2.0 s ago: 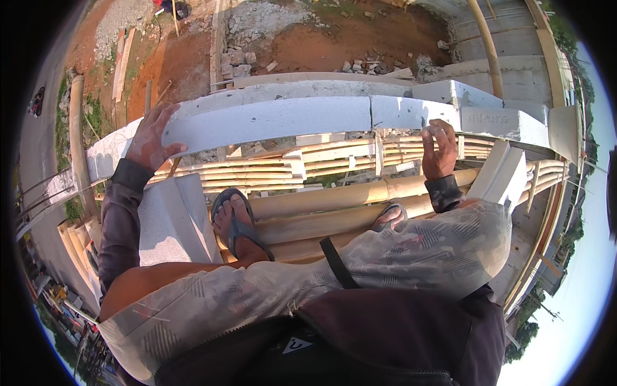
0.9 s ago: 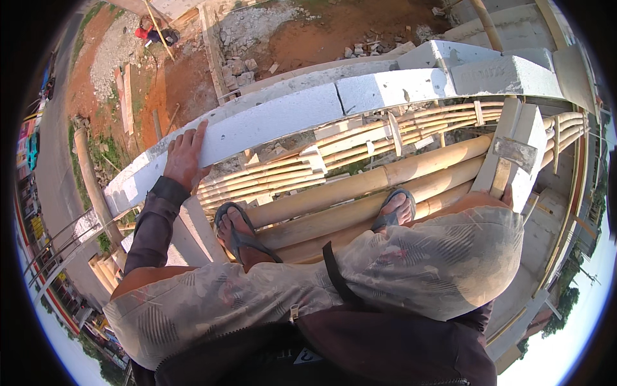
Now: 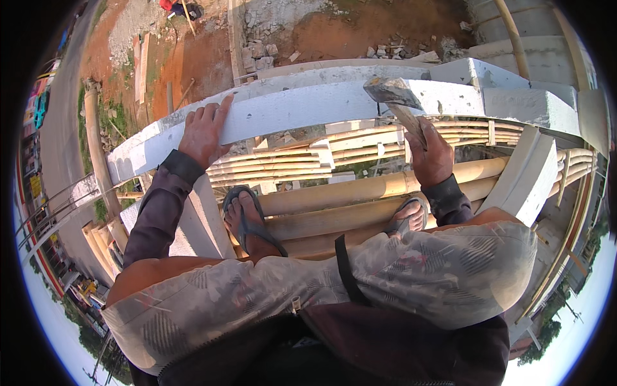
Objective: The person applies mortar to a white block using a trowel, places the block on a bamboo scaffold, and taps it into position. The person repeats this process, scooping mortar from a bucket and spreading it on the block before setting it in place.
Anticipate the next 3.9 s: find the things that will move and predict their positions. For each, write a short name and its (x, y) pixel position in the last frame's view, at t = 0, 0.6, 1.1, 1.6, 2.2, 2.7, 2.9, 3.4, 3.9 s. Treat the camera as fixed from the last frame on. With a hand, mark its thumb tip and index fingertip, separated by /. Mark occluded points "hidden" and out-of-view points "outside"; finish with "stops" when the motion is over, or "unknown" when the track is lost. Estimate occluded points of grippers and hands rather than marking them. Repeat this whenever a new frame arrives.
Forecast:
hatchet with wooden handle: (403, 108) (340, 152) (329, 141) (337, 156) (329, 67) (120, 124) (119, 156) (149, 154) (109, 171)
left hand: (226, 146)/(229, 94) (228, 142)/(230, 93) (225, 141)/(231, 94) (234, 137)/(223, 92) (131, 152)/(135, 161) (218, 121)/(207, 92) (230, 110)/(230, 88) (246, 92)/(240, 79) (253, 93)/(246, 84)
right hand: (410, 135)/(417, 117) (367, 161)/(365, 152) (356, 147)/(353, 143) (364, 168)/(361, 154) (382, 87)/(356, 55) (121, 115)/(118, 111) (115, 145)/(118, 142) (127, 152)/(127, 150) (112, 160)/(115, 154)

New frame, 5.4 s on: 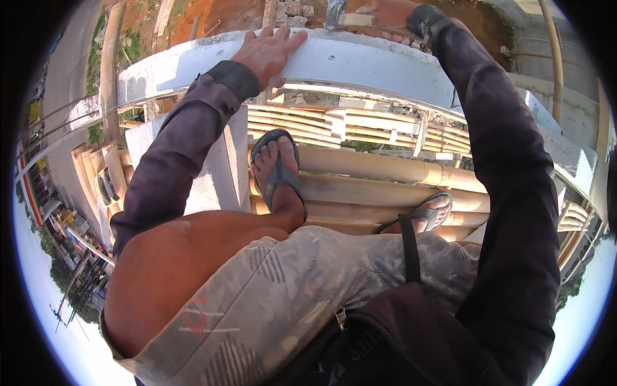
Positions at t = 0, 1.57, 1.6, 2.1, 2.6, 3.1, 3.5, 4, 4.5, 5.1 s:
hatchet with wooden handle: (347, 17) (270, 31) (271, 33) (290, 4) outside (463, 52) (464, 103) (460, 104) (394, 124) (396, 112)
left hand: (275, 79)/(301, 35) (309, 63)/(321, 45) (310, 63)/(321, 45) (310, 90)/(317, 45) (295, 68)/(297, 43) (291, 70)/(291, 43) (290, 66)/(288, 40) (293, 64)/(290, 39) (288, 63)/(283, 35) (284, 65)/(281, 37)
right hand: (366, 22)/(355, 19) (293, 38)/(283, 32) (294, 37)/(284, 32) (316, 11)/(305, 2) (358, 3)/outside (477, 85)/(482, 68) (473, 131)/(478, 115) (469, 132)/(475, 117) (416, 139)/(417, 127) (420, 127)/(419, 119)

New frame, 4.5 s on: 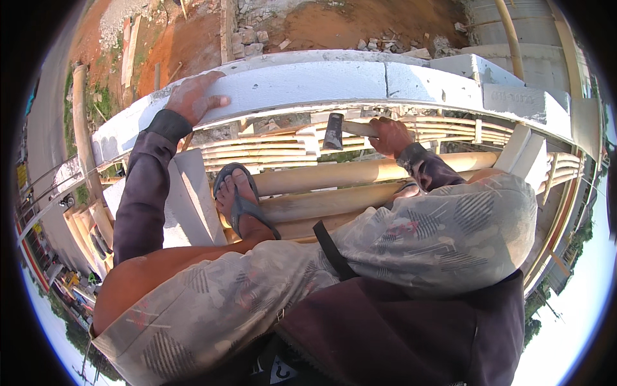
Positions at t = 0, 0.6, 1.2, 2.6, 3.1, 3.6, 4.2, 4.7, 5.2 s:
hatchet with wooden handle: (347, 129) (347, 117) (371, 135) (129, 133) (93, 29) (324, 48) (369, 106) (339, 138) (343, 142)
left hand: (226, 100)/(218, 75) (223, 103)/(217, 77) (235, 107)/(229, 67) (307, 66)/(305, 52) (267, 74)/(267, 53) (202, 114)/(193, 88) (255, 113)/(269, 61) (256, 105)/(264, 61) (256, 113)/(264, 61)
right hand: (373, 138)/(371, 126) (374, 125)/(372, 118) (404, 145)/(401, 127) (119, 127)/(122, 120) (113, 35)/(124, 20) (348, 79)/(347, 55) (389, 125)/(386, 103) (368, 135)/(365, 126) (374, 152)/(371, 139)

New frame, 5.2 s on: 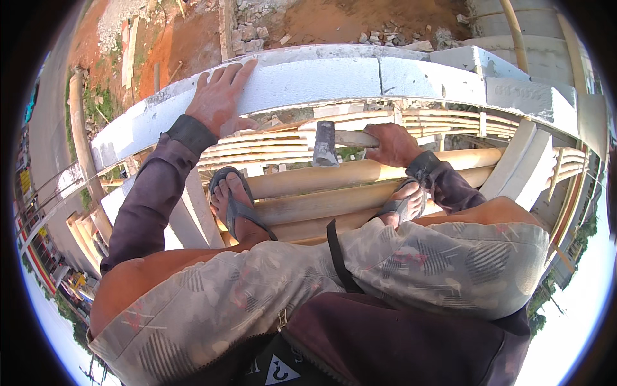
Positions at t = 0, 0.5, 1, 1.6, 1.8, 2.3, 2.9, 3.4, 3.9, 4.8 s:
hatchet with wooden handle: (339, 141) (368, 96) (386, 84) (367, 106) (334, 147) (340, 152) (347, 154) (370, 150) (461, 197) (456, 191)
left hand: (247, 116)/(252, 61) (237, 121)/(228, 69) (239, 120)/(233, 67) (244, 119)/(236, 62) (251, 120)/(259, 59) (252, 120)/(232, 58) (76, 158)/(72, 156) (106, 136)/(102, 128) (178, 46)/(182, 26) (253, 1)/outside
right hand: (371, 151)/(369, 137) (384, 129)/(388, 115) (396, 114)/(402, 107) (384, 135)/(388, 120) (362, 163)/(362, 146) (367, 168)/(370, 155) (374, 170)/(371, 151) (391, 169)/(393, 153) (434, 222)/(437, 223) (495, 196)/(501, 195)

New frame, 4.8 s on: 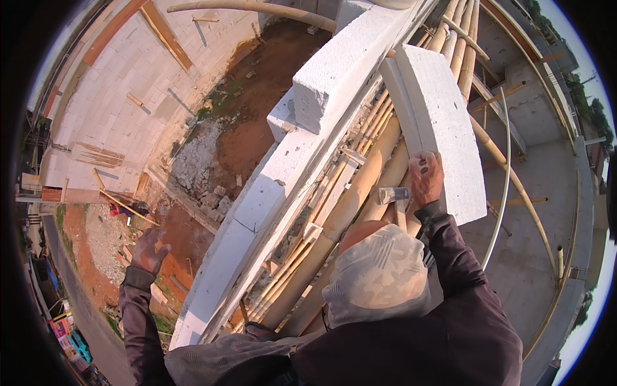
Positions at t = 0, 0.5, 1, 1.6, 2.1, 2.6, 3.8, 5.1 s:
mortar bucket: (393, 4) outside (283, 18) (121, 176) (128, 217) (127, 193) (144, 212) (163, 205)
trowel with orange handle: hidden hidden hidden (138, 170) (143, 225) (126, 183) (143, 225) (178, 200)
left hand: (167, 251)/(162, 233) (154, 242)/(145, 221) (145, 247)/(138, 234) (92, 245)/(107, 215) (129, 266)/(125, 252) (132, 250)/(123, 235) (146, 261)/(138, 243) (160, 252)/(153, 235)
right hand: (413, 164)/(418, 155) outside unknown

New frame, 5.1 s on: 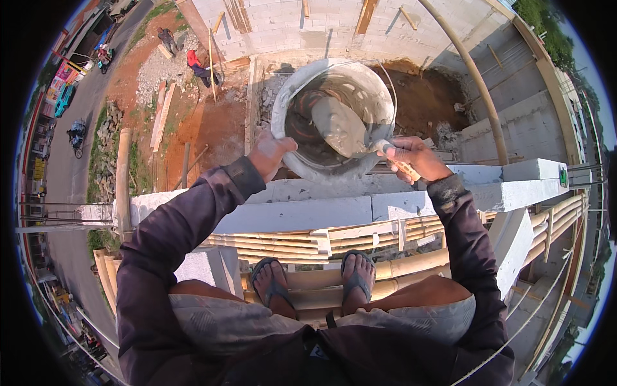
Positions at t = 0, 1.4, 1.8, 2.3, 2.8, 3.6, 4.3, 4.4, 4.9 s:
mortar bucket: (333, 120) (256, 133) (262, 132) (290, 137) (311, 126) (246, 131) (235, 138) stops
trowel with orange handle: (364, 140) (383, 178) (365, 178) (345, 139) (318, 137) (381, 168) (305, 182) (298, 183) (331, 181)
left hand: (292, 145)/(298, 126) (222, 165)/(222, 154) (229, 161)/(228, 149) (259, 161)/(256, 132) (272, 156)/(271, 105) (214, 165)/(211, 150) (202, 177)/(200, 163) (202, 178)/(200, 165) (204, 170)/(200, 159)
right hand: (388, 149)/(384, 157) (397, 176)/(396, 172) (384, 176)/(383, 173) (375, 149)/(371, 140) (335, 142)/(337, 138) (406, 166)/(401, 163) (321, 184)/(318, 180) (315, 186)/(312, 181) (353, 178)/(347, 178)

